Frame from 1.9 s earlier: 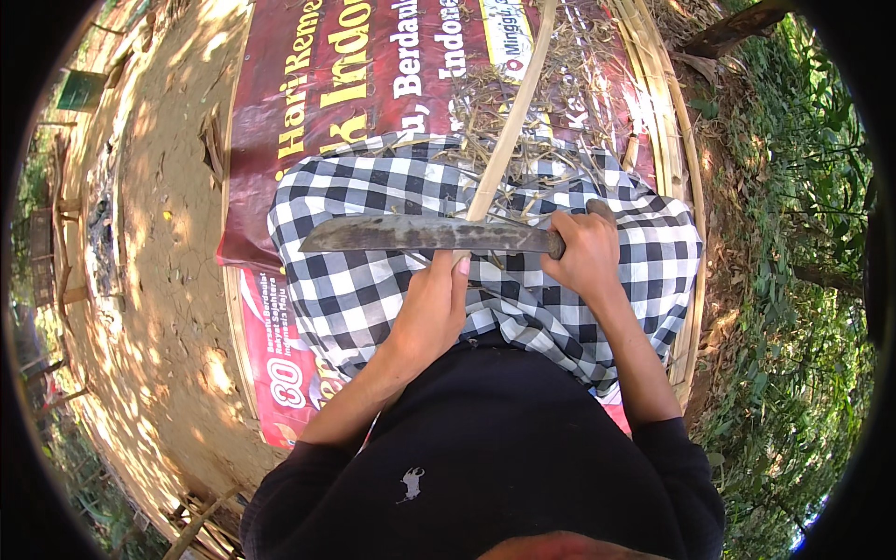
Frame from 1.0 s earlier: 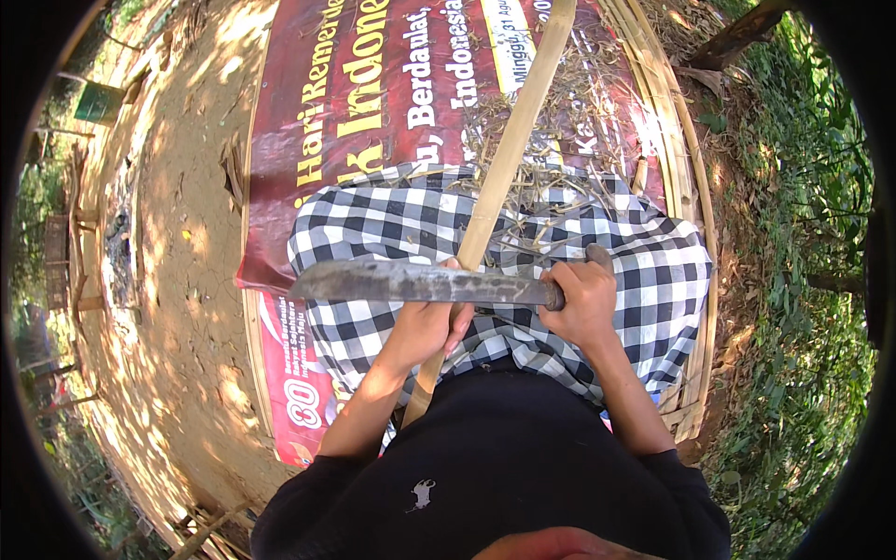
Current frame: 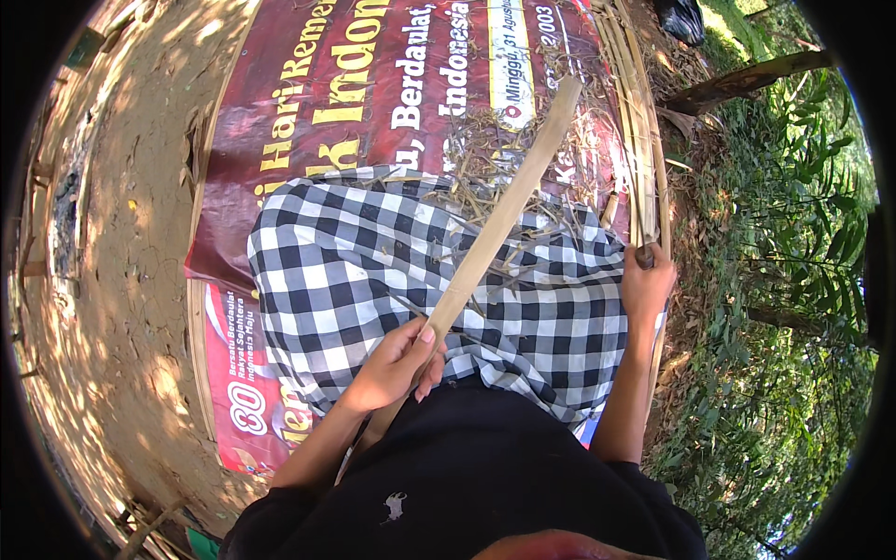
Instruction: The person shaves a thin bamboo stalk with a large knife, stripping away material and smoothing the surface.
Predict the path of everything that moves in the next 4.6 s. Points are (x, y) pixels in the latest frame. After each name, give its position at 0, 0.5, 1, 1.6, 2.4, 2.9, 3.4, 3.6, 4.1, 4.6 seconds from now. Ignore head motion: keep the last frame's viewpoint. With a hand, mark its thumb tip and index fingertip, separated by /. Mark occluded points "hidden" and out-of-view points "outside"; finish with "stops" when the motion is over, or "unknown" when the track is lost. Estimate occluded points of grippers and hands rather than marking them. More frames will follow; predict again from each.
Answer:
large knife with wooden handle: (643, 217) (603, 277) (591, 296) stops
pale shaved bamboo strip: (476, 262) (448, 247) (514, 259) (533, 278) (517, 272) (497, 269) (493, 263) stops
left hand: (432, 329)/(444, 351) (439, 299)/(442, 303) (482, 319)/(478, 321) (501, 325)/(493, 328) (487, 317)/(486, 322) (482, 308)/(482, 314) (483, 307)/(480, 311) stops
right hand: (630, 245)/(636, 259) (607, 320)/(623, 327) (657, 348)/(659, 344) (574, 398)/(587, 397) (569, 409)/(582, 398) (575, 398)/(594, 391) (595, 412)/(589, 396) (593, 411)/(589, 396) (583, 413)/(596, 399) (582, 401)/(600, 391)

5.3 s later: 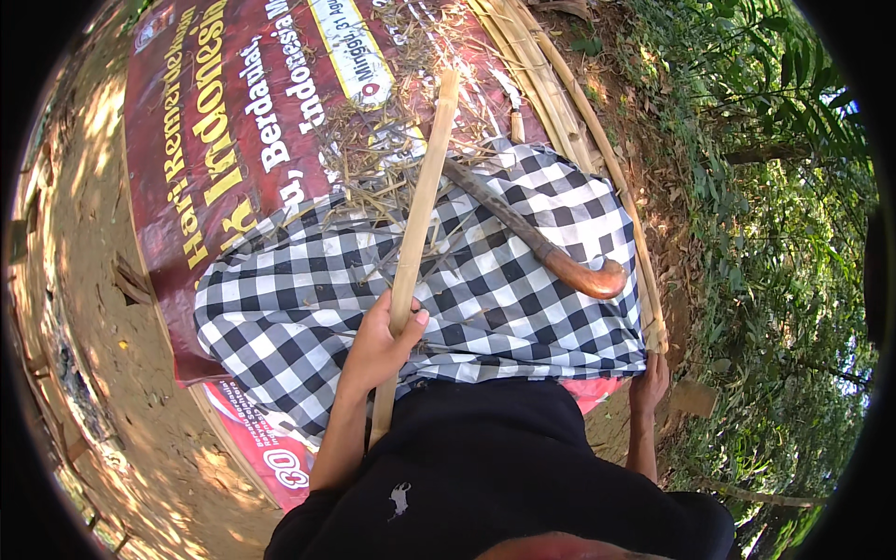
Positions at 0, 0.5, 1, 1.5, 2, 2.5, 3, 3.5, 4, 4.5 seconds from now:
large knife with wooden handle: (529, 235) (529, 235) (518, 228) (533, 178) (361, 244) (372, 238) (369, 249) (375, 285) (401, 200) (396, 193)
pale shaved bamboo strip: (412, 252) (418, 242) (394, 262) (364, 249) (379, 237) (378, 238) (363, 247) (388, 265) (374, 264) (381, 274)
left hand: (424, 313)/(418, 307) (406, 305)/(417, 318) (390, 294)/(408, 290) (355, 274)/(386, 269) (362, 264)/(389, 288) (366, 295)/(394, 316) (345, 283)/(386, 302) (369, 278)/(395, 303) (360, 280)/(383, 315) (370, 299)/(391, 333)
right hand: (647, 367)/(649, 353) (574, 383)/(589, 361) (569, 273)/(588, 258) (564, 239)/(585, 258) (484, 285)/(483, 258) (485, 225)/(493, 222) (467, 261)/(481, 252) (482, 283)/(486, 266) (497, 237)/(504, 221) (497, 229)/(507, 225)

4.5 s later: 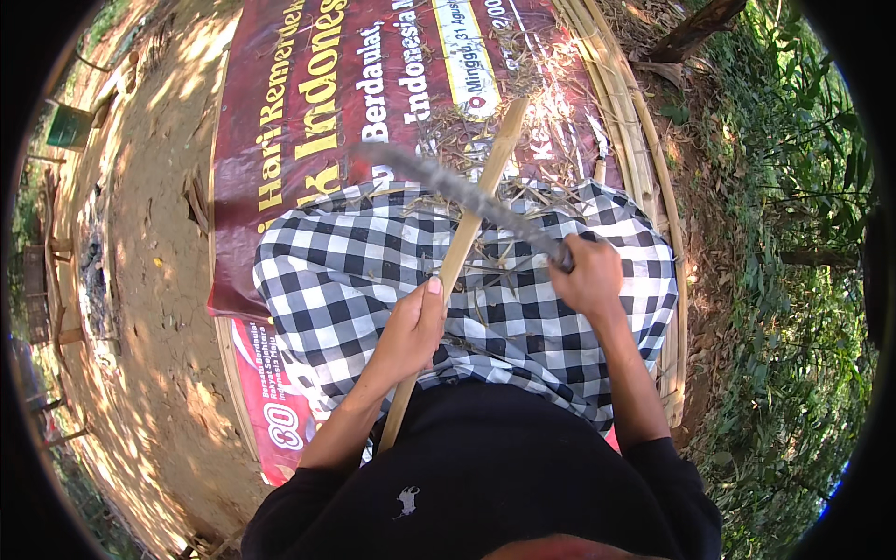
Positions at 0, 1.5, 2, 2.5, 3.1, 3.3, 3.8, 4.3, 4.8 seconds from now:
large knife with wooden handle: (479, 203) (423, 296) (442, 269) (464, 227) (454, 225) (462, 194) (504, 172) (472, 227) (543, 135)
pale shaved bamboo strip: (452, 266) (457, 247) (466, 247) (454, 273) (439, 290) (434, 290) (430, 282) (438, 248) (451, 268)
left hand: (436, 285)/(443, 323) (438, 290)/(455, 308) (443, 284)/(455, 306) (436, 294)/(451, 322) (414, 331)/(431, 359) (414, 332)/(429, 358) (418, 323)/(424, 342) (437, 291)/(438, 302) (449, 317)/(440, 334)
right hand: (562, 260)/(572, 258) (533, 296)/(535, 276) (546, 267)/(558, 262) (557, 250)/(567, 244) (551, 225)/(559, 218) (555, 213)/(563, 205) (566, 213)/(573, 208) (557, 288)/(567, 285) (590, 224)/(601, 220)

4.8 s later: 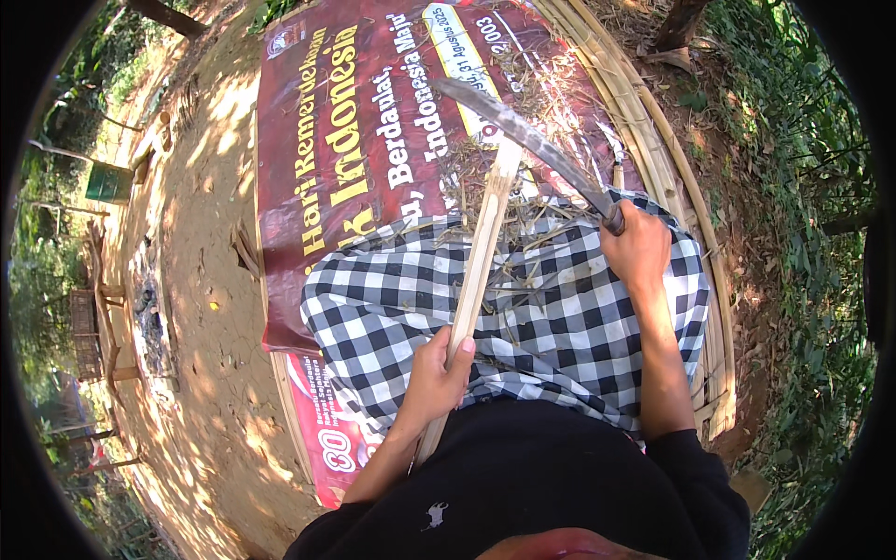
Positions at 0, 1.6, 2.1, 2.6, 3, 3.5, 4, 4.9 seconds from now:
large knife with wooden handle: (546, 151) (515, 213) (534, 193) (534, 202) (520, 213) (541, 195) (546, 203) (535, 204)
pale shaved bamboo strip: (473, 291) (554, 172) (671, 164) (658, 176) (653, 177) (660, 186) (673, 208) (665, 193)
left hand: (473, 336)/(470, 353) (649, 193)/(644, 168) (703, 251)/(711, 239) (685, 246)/(692, 241) (681, 247)/(694, 241) (674, 227)/(689, 220) (682, 229)/(688, 217) (675, 226)/(682, 224)
right hand: (607, 230)/(616, 225) (600, 244)/(612, 255) (608, 250)/(620, 252) (606, 247)/(617, 252) (595, 265)/(607, 250) (605, 241)/(614, 244) (591, 256)/(607, 241) (595, 259)/(610, 242)

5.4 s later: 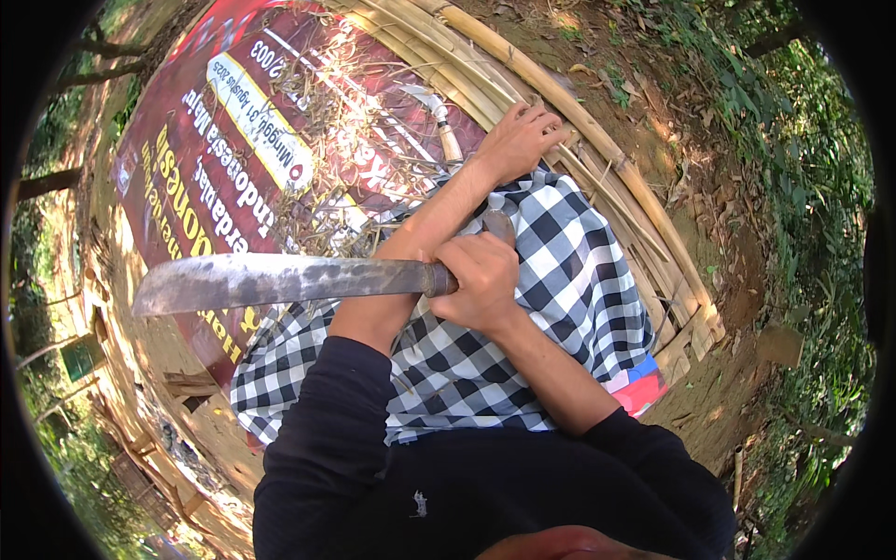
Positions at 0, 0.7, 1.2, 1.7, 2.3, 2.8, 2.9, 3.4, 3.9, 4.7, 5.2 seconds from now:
large knife with wooden handle: (325, 277) (295, 267) (214, 372) (227, 383) (198, 350) (203, 348) (204, 350) (208, 347) (204, 349) (255, 276) (341, 321)
dark-skinned bamboo strip: hidden hidden hidden hidden (216, 441) (216, 441) (216, 441) (227, 412) (227, 433) (156, 404) (185, 307)
tapered pale bamboo piece: hidden hidden (190, 394) (198, 415) (198, 432) (204, 416) (206, 417) (219, 399) stops
left hand: (553, 147)/(566, 136) (265, 380)/(278, 364) (200, 402)/(204, 387) (196, 395)/(200, 388) (192, 397)/(198, 392) (188, 386)/(200, 372) (192, 392)/(200, 374) (229, 407)/(227, 391) (222, 413)/(219, 411) (240, 424)/(231, 416) (309, 386)/(286, 362)
right hand: (430, 265)/(441, 261) (393, 295)/(397, 289) (276, 399)/(294, 396) (280, 405)/(296, 401) (274, 392)/(292, 392) (280, 390)/(298, 390) (281, 392)/(298, 391) (286, 389)/(303, 388) (284, 392)/(305, 393) (339, 336)/(375, 340) (430, 343)/(435, 337)

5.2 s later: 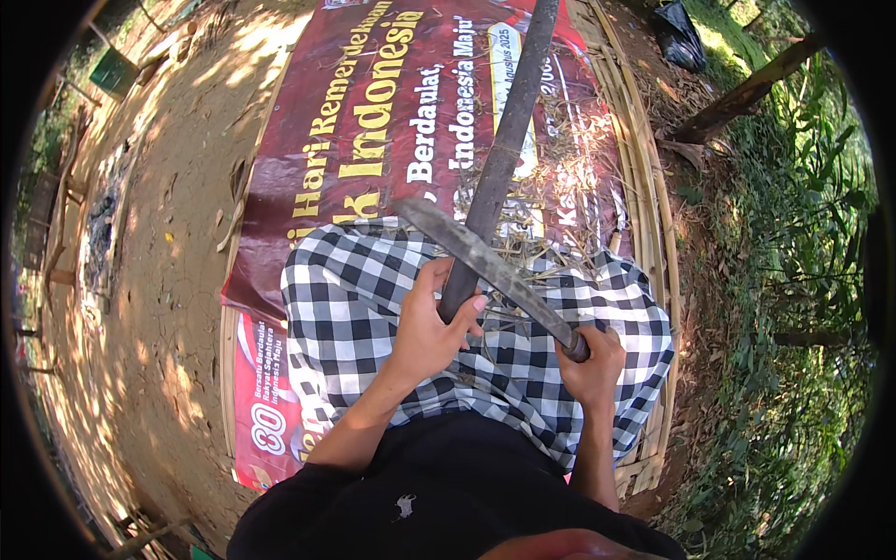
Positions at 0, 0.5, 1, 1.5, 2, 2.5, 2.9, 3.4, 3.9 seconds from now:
large knife with wooden handle: (504, 280) (473, 300) (466, 289) (493, 246) (497, 230) (480, 258) (522, 203) (482, 253) (528, 220)
dark-skinned bamboo strip: (507, 151) (537, 178) (530, 174) (519, 188) (510, 185) (522, 188) (520, 190) (522, 187) (516, 194)
left hand: (483, 300)/(461, 266) (484, 320)/(478, 283) (479, 314)/(476, 286) (475, 316)/(471, 288) (476, 316)/(473, 290) (472, 317)/(469, 289) (471, 322)/(468, 295) stops
right hand: (561, 343)/(575, 340) (560, 332)/(572, 329) (552, 312)/(562, 308) (559, 283)/(570, 285) (549, 289)/(562, 291) (558, 279)/(570, 280) (562, 265)/(572, 264) (560, 279)/(569, 278) (571, 273)/(580, 273)

